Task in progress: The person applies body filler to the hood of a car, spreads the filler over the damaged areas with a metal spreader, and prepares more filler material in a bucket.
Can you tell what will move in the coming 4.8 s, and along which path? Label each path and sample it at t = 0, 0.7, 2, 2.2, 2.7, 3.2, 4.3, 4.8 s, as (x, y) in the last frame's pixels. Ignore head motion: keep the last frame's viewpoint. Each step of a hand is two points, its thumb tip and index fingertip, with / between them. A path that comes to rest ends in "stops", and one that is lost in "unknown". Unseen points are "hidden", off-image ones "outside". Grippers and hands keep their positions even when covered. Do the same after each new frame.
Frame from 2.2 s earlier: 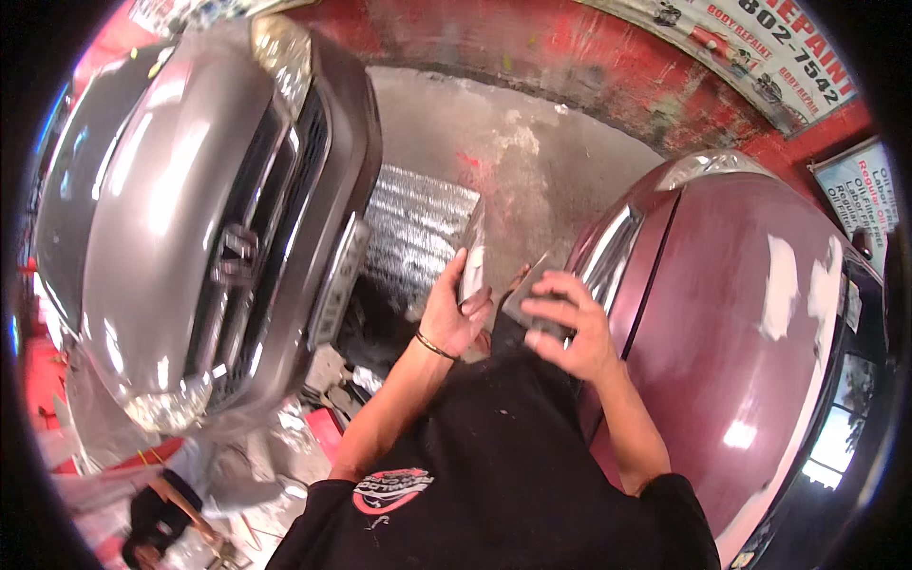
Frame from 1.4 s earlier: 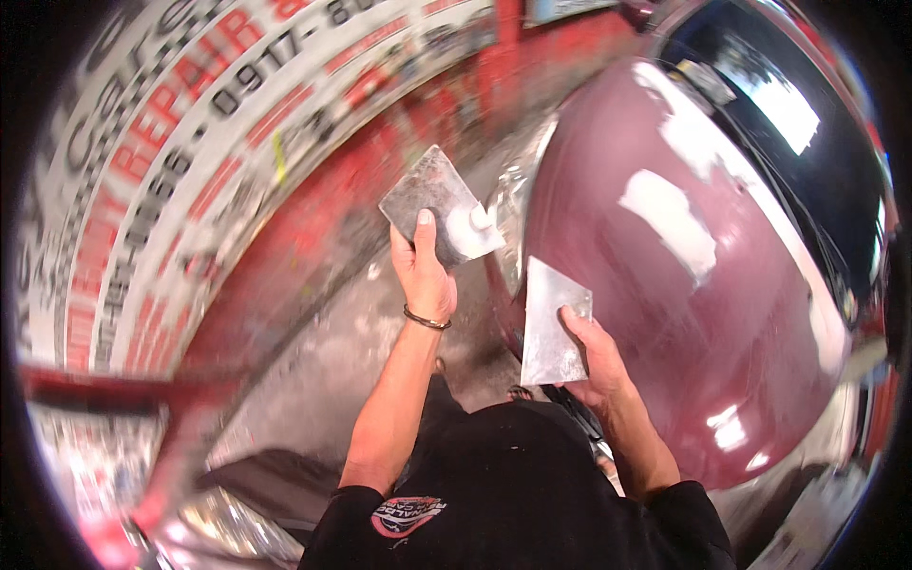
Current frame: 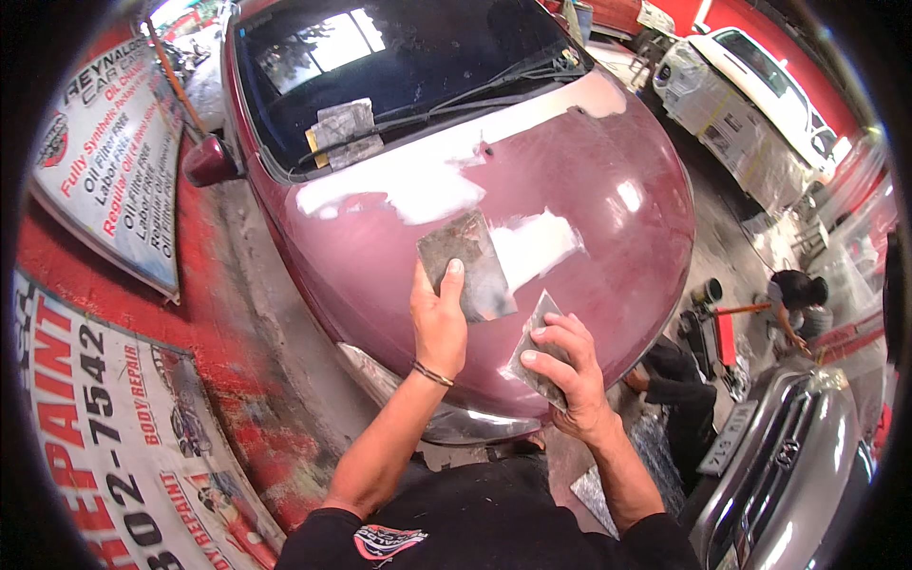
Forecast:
dark stained metal spreader: (466, 266) (473, 257) (347, 186) (344, 188) (342, 182) (340, 184) (342, 175) (337, 185)
light silver metal spreader: (543, 351) (532, 277) (567, 106) (560, 105) (568, 107) (549, 125) (584, 114) (563, 115)
left hand: (455, 260)/(456, 244) (464, 262)/(474, 231) (340, 181)/(345, 189) (337, 179)/(336, 190) (333, 174)/(346, 186) (332, 174)/(339, 186) (333, 166)/(348, 183) (329, 175)/(338, 188)
right hand: (525, 385)/(521, 359) (527, 297)/(511, 266) (571, 115)/(566, 105) (566, 114)/(558, 106) (575, 115)/(567, 106) (562, 128)/(550, 118) (592, 122)/(587, 110) (566, 119)/(561, 110)

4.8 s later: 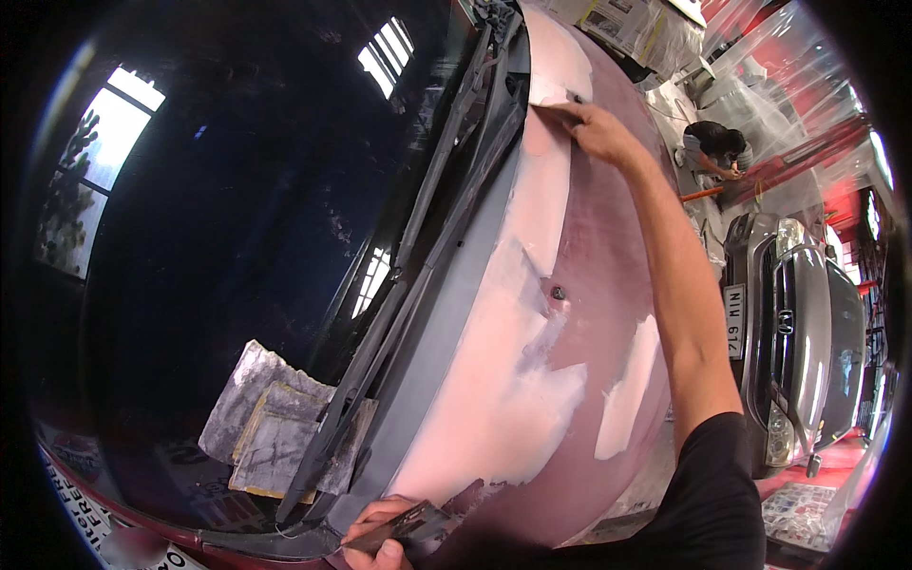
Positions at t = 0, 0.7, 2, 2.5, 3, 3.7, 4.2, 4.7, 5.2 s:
light silver metal spreader: (556, 114) (579, 99) (556, 98) (549, 144) (535, 244) (582, 100) (564, 148) (603, 183) (567, 106)
left hand: (391, 543)/(385, 511) (394, 541)/(397, 509) (400, 547)/(410, 514) (395, 533)/(387, 502) (391, 524)/(391, 497) (393, 541)/(395, 508) (387, 537)/(384, 504) (383, 526)/(380, 496) (388, 543)/(388, 509)
right hand: (564, 122)/(545, 104) (593, 114)/(571, 90) (564, 109)/(548, 92) (569, 165)/(541, 135) (564, 263)/(531, 221) (594, 112)/(586, 108) (578, 159)/(566, 147) (615, 203)/(594, 168) (578, 116)/(571, 110)

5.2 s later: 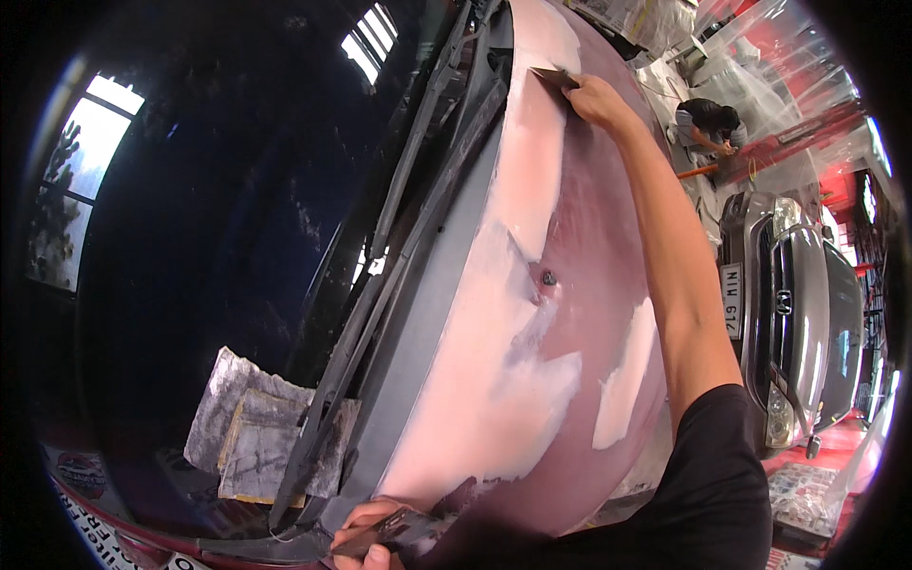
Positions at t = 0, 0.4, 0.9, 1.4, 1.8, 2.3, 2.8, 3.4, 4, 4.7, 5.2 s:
dark stained metal spreader: (392, 534) (391, 507) (376, 483) (510, 563) outside (316, 527) (327, 533) (328, 532) (323, 531) (394, 556) outside
light silver metal spreader: (554, 81) (537, 251) (551, 552) (599, 554) (545, 539) (564, 181) (502, 208) (533, 151) (551, 166) (578, 537) outside
left hand: (379, 547)/(379, 510) (369, 522)/(367, 491) (354, 499)/(351, 465) outside/(511, 534) outside/(416, 565) (305, 545)/(282, 516) (322, 556)/(293, 526) (320, 556)/(287, 523) (312, 554)/(286, 521) outside/(373, 539) outside
right hand: (566, 92)/(559, 85) (580, 266)/(547, 228) (553, 543)/outside (585, 555)/outside (586, 532)/(540, 547) (581, 202)/(550, 169) (531, 211)/(493, 179) (559, 164)/(525, 136) (577, 187)/(539, 154) (587, 539)/(534, 554) outside

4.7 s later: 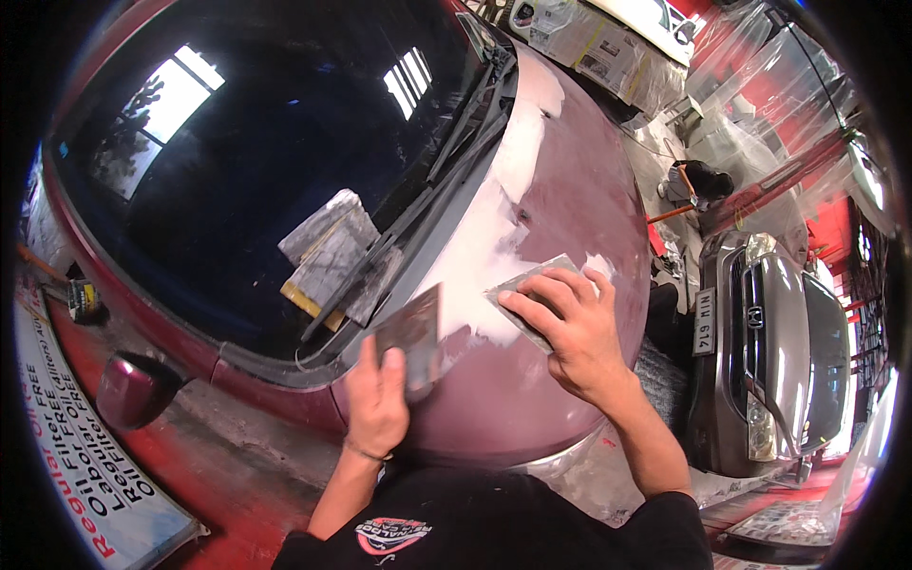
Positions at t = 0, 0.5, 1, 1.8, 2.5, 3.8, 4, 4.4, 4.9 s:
dark stained metal spreader: (408, 342) (480, 404) (512, 434) (481, 386) (529, 401) (363, 354) (374, 389) (359, 396) (360, 409)
light silver metal spreader: (539, 299) (559, 442) (595, 436) (578, 471) (594, 387) (564, 132) (538, 102) (530, 100) (528, 106)
left hand: (395, 354)/(393, 331) (473, 425)/(452, 385) (495, 436)/(510, 419) (466, 404)/(460, 370) (508, 411)/(510, 382) (342, 363)/(336, 345) (352, 397)/(340, 377) (328, 398)/(320, 385) (324, 409)/(307, 396)
right hand: (549, 326)/(510, 296) (543, 464)/(524, 460) (575, 454)/(571, 454) (597, 454)/(574, 451) (605, 377)/(587, 373) (577, 136)/(556, 127) (551, 100)/(533, 97) (544, 100)/(523, 100) (543, 108)/(521, 112)

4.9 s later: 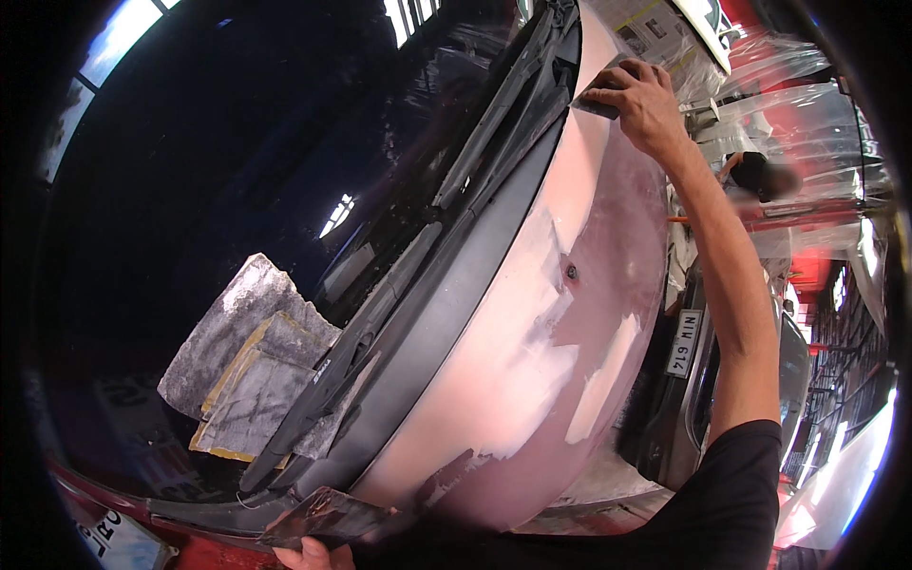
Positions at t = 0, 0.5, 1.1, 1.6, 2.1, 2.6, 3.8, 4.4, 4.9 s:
dark stained metal spreader: (328, 520) (330, 514) (475, 539) (545, 557) outside outside (206, 513) (207, 521) (205, 525)
light silver metal spreader: (604, 90) (588, 148) (590, 566) (602, 545) (573, 552) (622, 383) (553, 265) (564, 260) (552, 236)
left hand: (288, 535)/(259, 496) (289, 531)/(266, 489) (451, 560)/(453, 524) (541, 566)/(542, 539) outside outside (173, 511)/(176, 475) (173, 518)/(178, 482) (171, 522)/(177, 488)
right hand: (626, 100)/(590, 93) (610, 168)/(573, 156) (610, 566)/(585, 555) (611, 544)/(606, 547) (570, 553)/(566, 562) (625, 386)/(611, 368) (560, 275)/(561, 266) (568, 284)/(569, 259) (544, 256)/(553, 233)

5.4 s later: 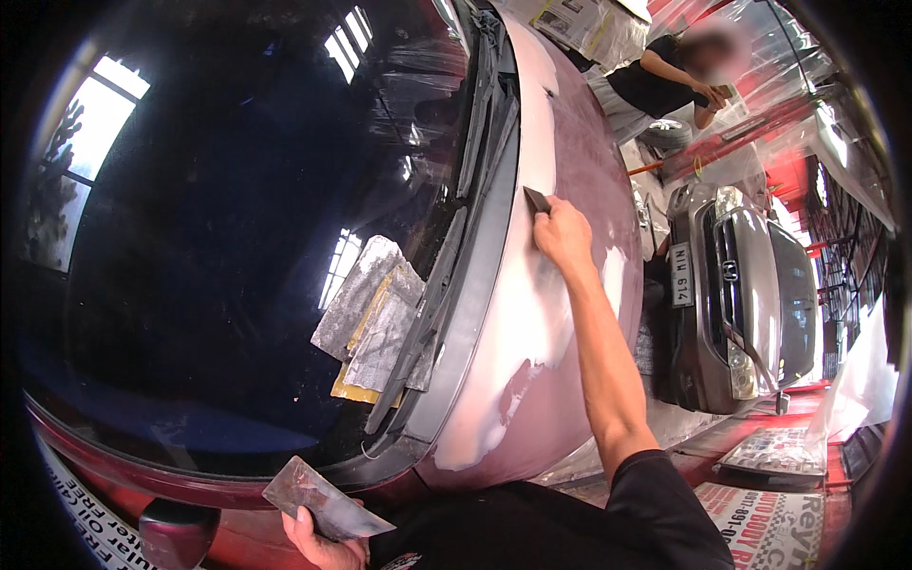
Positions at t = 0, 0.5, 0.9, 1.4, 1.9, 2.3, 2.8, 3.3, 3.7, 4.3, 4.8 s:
dark stained metal spreader: (326, 502) (333, 496) (354, 485) (573, 479) (624, 481) (625, 460) (614, 438) (663, 443) (558, 446) (628, 475) (645, 469)
light silver metal spreader: (537, 201) (540, 228) (535, 378) (590, 490) (645, 514) (642, 497) (661, 467) (650, 460) (639, 426) (643, 467) (676, 461)
left hand: (291, 509)/(291, 486) (311, 505)/(306, 470) (344, 494)/(335, 463) (568, 496)/(571, 470) (626, 491)/(618, 468) (623, 462)/(630, 458) (606, 446)/(608, 434) (654, 458)/(660, 430) (558, 457)/(547, 434) (631, 487)/(631, 469) (648, 477)/(652, 455)
right hand: (544, 221)/(538, 203) (550, 245)/(546, 223) (552, 394)/(530, 365) (576, 505)/(581, 502) (627, 531)/(645, 531) (625, 508)/(641, 509) (670, 467)/(657, 454) (660, 454)/(650, 452) (651, 427)/(639, 415) (650, 467)/(641, 453) (675, 473)/(677, 455)

